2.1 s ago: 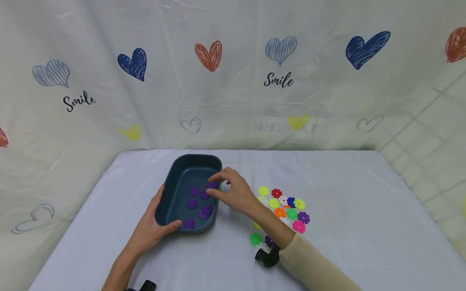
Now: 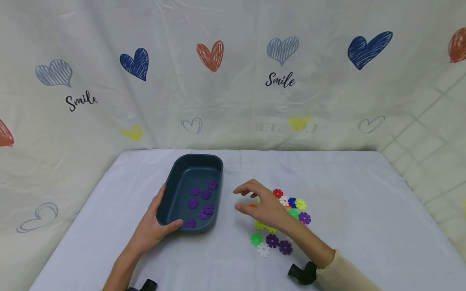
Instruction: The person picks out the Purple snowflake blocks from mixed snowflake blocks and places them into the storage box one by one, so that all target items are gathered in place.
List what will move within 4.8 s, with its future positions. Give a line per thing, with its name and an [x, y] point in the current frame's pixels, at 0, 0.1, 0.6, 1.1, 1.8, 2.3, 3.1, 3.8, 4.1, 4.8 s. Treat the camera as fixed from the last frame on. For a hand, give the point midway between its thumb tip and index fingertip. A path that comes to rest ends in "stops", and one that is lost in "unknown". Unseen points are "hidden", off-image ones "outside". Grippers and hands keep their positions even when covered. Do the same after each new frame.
right hand: [240, 201] [242, 202] [253, 211] [265, 223] [274, 235] [276, 240] [277, 245] [279, 246] [277, 246] [273, 241]

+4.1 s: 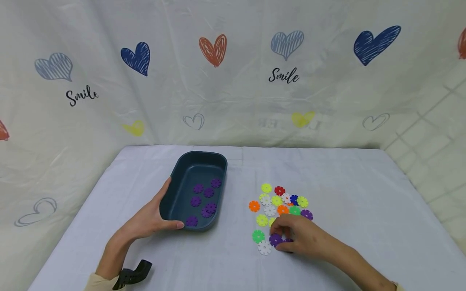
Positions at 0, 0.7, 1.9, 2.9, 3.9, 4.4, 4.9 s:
purple snowflake block: [275, 240] [272, 234] [261, 212] [253, 204] [244, 194] [238, 191] [231, 186]
right hand: [280, 244] [275, 239] [266, 215] [257, 205] [247, 193] [242, 189] [234, 184]

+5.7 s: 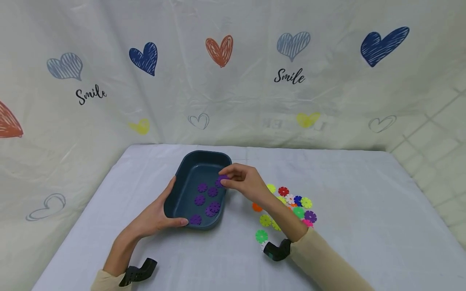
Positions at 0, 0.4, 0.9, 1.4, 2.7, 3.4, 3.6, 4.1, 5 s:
purple snowflake block: [224, 179] [217, 178] [210, 178] [204, 180] [188, 196] stops
right hand: [226, 179] [220, 178] [213, 177] [207, 178] [197, 177] [210, 177] [216, 178] [226, 180] [247, 188]

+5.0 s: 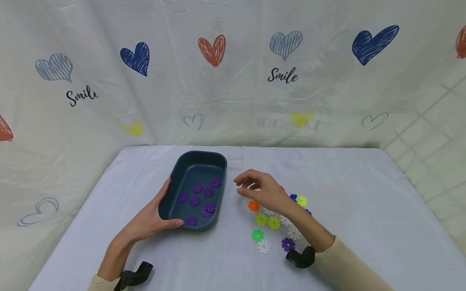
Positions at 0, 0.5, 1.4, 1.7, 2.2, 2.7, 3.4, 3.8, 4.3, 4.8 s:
right hand: [242, 188] [247, 194] [259, 213] [263, 216] [271, 221] [280, 229] [290, 245] [292, 248] [292, 248] [291, 244]

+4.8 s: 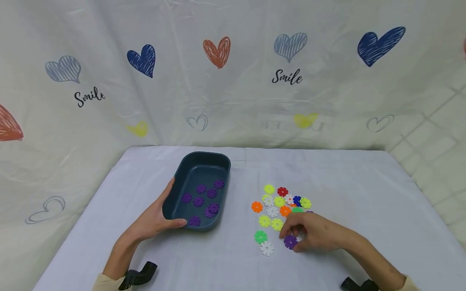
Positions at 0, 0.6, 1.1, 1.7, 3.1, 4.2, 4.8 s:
purple snowflake block: [290, 242] [287, 232] [284, 220] [272, 215] [255, 203] [240, 195] [232, 189]
right hand: [294, 247] [289, 228] [288, 222] [280, 215] [262, 205] [249, 195] [240, 190]

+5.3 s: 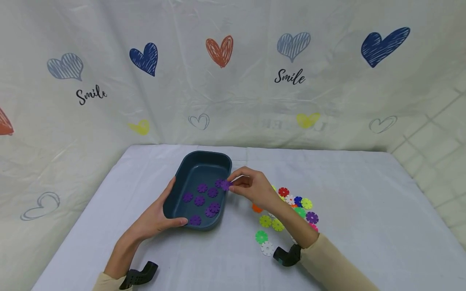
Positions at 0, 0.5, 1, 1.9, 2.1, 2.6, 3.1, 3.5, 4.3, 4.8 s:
purple snowflake block: [226, 185] [222, 183] [219, 181] [214, 173] [214, 171] [212, 169] [210, 180] stops
right hand: [235, 186] [231, 182] [227, 181] [222, 174] [222, 171] [218, 167] [218, 167] [225, 166] [243, 172] [249, 176]

